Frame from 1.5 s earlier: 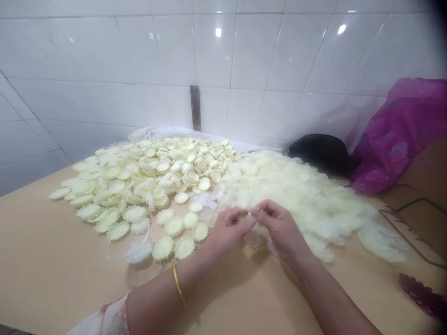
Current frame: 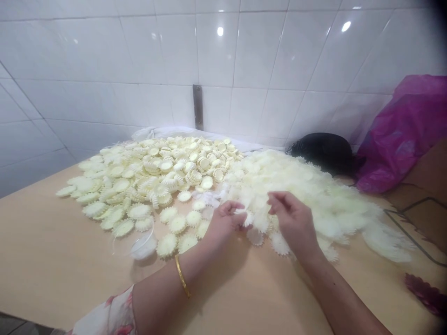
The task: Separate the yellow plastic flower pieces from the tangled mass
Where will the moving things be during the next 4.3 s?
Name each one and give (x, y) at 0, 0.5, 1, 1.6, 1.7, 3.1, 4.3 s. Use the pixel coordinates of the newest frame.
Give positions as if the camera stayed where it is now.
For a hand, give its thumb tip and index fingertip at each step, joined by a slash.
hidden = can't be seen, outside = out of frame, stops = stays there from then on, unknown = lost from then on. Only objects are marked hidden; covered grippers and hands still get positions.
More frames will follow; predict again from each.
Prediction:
pale yellow layered flower piece: (263, 203) (245, 220) (258, 208) (258, 208) (258, 208) (250, 211) (254, 219)
left hand: (251, 215)/(244, 209) (252, 213)/(246, 216) (187, 238)/(186, 231) (158, 257)/(137, 268) (159, 250)/(136, 269) (252, 210)/(246, 210) (254, 217)/(245, 219)
right hand: (269, 199)/(267, 199) (248, 212)/(247, 213) (263, 204)/(263, 202) (262, 205)/(263, 203) (263, 205)/(263, 202) (258, 208)/(256, 202) (255, 205)/(262, 221)

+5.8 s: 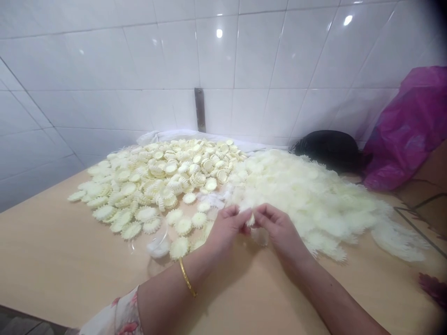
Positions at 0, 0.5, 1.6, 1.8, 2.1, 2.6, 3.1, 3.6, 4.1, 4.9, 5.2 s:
left hand: (253, 210)/(246, 221) (246, 203)/(246, 214) (253, 217)/(252, 215) (251, 217)/(246, 216) (247, 215)/(242, 212) (249, 221)/(244, 215) (257, 218)/(246, 219) (256, 218)/(247, 218) (251, 225)/(253, 229) (250, 218)/(249, 219) (258, 223)/(253, 222)
right hand: (252, 211)/(255, 222) (252, 215)/(253, 217) (257, 214)/(254, 222) (261, 210)/(257, 213) (256, 215)/(253, 221) (257, 215)/(257, 221) (258, 218)/(253, 223) (251, 217)/(252, 219) (260, 219)/(256, 225) (256, 218)/(252, 220) (249, 220)/(255, 218)

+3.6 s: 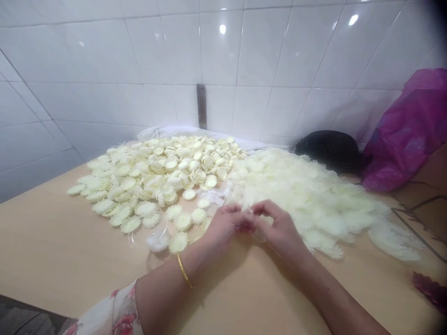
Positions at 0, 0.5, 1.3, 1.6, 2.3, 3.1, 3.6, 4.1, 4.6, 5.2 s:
pale yellow layered flower piece: (250, 214) (253, 215) (247, 209) (250, 210) (261, 224) (251, 217) (255, 216) (272, 199) (259, 217) (258, 208)
left hand: (255, 215)/(247, 215) (251, 222)/(252, 226) (250, 215)/(248, 216) (257, 220)/(252, 219) (255, 216)/(251, 226) (244, 213)/(242, 217) (256, 217)/(251, 223) (242, 202)/(238, 201) (256, 219)/(257, 220) (252, 213)/(248, 219)
right hand: (251, 214)/(252, 216) (259, 216)/(255, 222) (256, 215)/(252, 217) (249, 217)/(255, 215) (260, 207)/(263, 214) (263, 210)/(260, 216) (258, 210)/(261, 221) (279, 192)/(287, 208) (257, 208)/(266, 216) (271, 197)/(264, 203)

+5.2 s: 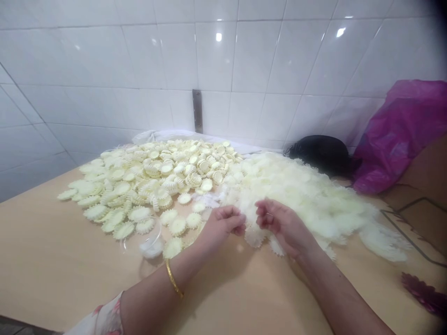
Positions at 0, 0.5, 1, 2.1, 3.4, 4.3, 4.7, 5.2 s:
pale yellow layered flower piece: (253, 212) (257, 211) (255, 212) (254, 219) (252, 225) (244, 219) (249, 219) (250, 220)
left hand: (246, 217)/(243, 223) (239, 208)/(240, 218) (247, 222)/(244, 224) (249, 218)/(248, 225) (248, 221)/(246, 227) (246, 216)/(244, 223) (243, 215)/(243, 221) (224, 203)/(221, 204)
right hand: (264, 201)/(258, 207) (260, 207)/(258, 210) (268, 200)/(259, 204) (257, 208)/(259, 216) (256, 211)/(259, 218) (246, 217)/(245, 222) (249, 214)/(253, 221) (253, 209)/(256, 218)

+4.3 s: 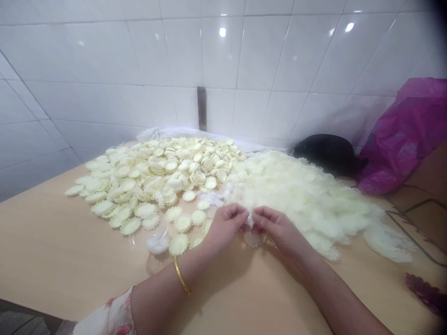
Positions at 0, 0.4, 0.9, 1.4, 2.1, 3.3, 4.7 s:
left hand: (251, 215)/(250, 222) (248, 213)/(248, 220) (229, 201)/(226, 202) (220, 190)/(216, 180) (260, 216)/(246, 226) (256, 215)/(251, 222) (256, 214)/(250, 226)
right hand: (253, 215)/(251, 221) (254, 213)/(258, 220) (259, 207)/(262, 217) (259, 208)/(260, 219) (258, 207)/(259, 223) (259, 211)/(263, 218) (258, 210)/(263, 222)

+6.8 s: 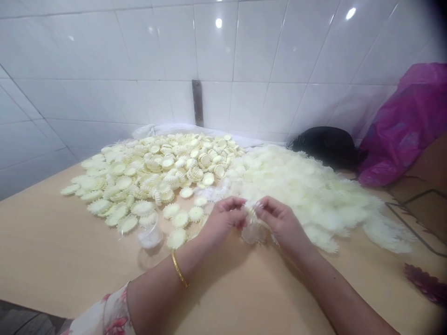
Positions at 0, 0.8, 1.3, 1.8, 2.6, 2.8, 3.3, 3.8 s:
left hand: (249, 215)/(249, 207) (251, 213)/(244, 215) (253, 216)/(250, 217) (252, 213)/(245, 216) (242, 211)/(239, 215) (243, 207)/(242, 216) (253, 211)/(246, 217) (253, 215)/(245, 224)
right hand: (253, 207)/(258, 215) (260, 201)/(264, 210) (254, 209)/(253, 210) (256, 206)/(261, 214) (259, 219)/(247, 208) (258, 211)/(253, 212) (256, 209)/(258, 218) (254, 211)/(251, 216)

